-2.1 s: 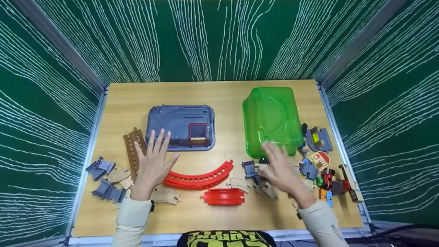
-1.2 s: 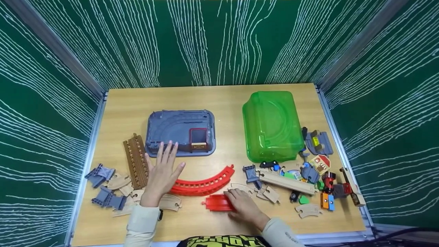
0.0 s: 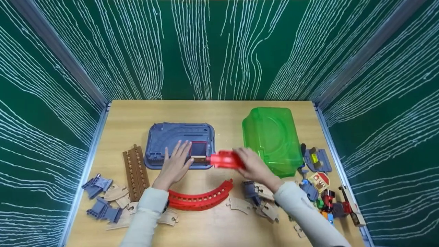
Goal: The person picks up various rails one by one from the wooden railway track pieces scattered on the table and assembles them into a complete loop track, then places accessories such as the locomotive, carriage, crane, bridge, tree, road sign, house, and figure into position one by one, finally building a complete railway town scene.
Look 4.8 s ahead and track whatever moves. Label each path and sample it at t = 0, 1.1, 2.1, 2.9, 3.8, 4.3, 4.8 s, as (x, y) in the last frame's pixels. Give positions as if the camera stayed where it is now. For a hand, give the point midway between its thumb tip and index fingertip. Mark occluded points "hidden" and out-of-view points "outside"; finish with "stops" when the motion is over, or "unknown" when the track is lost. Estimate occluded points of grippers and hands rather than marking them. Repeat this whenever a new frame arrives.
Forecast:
red bridge track piece: (227, 160) (221, 129) (220, 130) (222, 129) stops
gray track support block: (251, 191) (251, 191) (251, 191) (251, 191) (247, 185) (246, 186) (242, 186)
left hand: (202, 149) (210, 144) (215, 136) unknown
right hand: (242, 158) (236, 127) (234, 126) (237, 127) (254, 179) (255, 183) (250, 181)

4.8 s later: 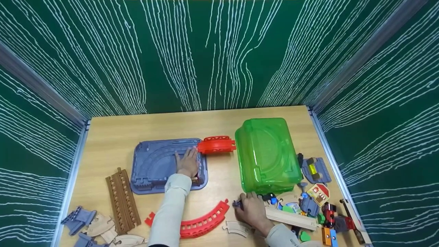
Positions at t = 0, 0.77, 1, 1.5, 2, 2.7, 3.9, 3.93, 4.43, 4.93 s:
gray track support block: (239, 204) (230, 168) (230, 165) (229, 161) (228, 159) (228, 156) stops
right hand: (247, 201) (239, 166) (239, 162) (239, 159) (234, 158) (236, 151) stops

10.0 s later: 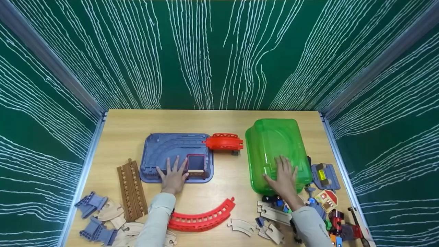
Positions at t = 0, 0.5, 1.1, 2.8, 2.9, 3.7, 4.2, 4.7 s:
gray track support block: hidden hidden (226, 150) (223, 147) (222, 146) (220, 143) stops

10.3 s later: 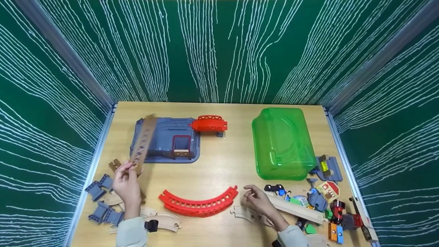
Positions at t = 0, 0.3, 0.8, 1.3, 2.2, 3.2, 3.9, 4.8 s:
brown straight lattice track: (143, 143) (181, 140) (230, 149) (241, 148) (239, 168) (241, 162) (242, 150) (252, 120)
left hand: (143, 163) (166, 155) (212, 159) (246, 174) (215, 150) (221, 159) (223, 150) (225, 125)
right hand: (254, 191) (256, 180) (250, 152) (249, 143) (240, 168) (244, 161) (245, 151) (254, 121)

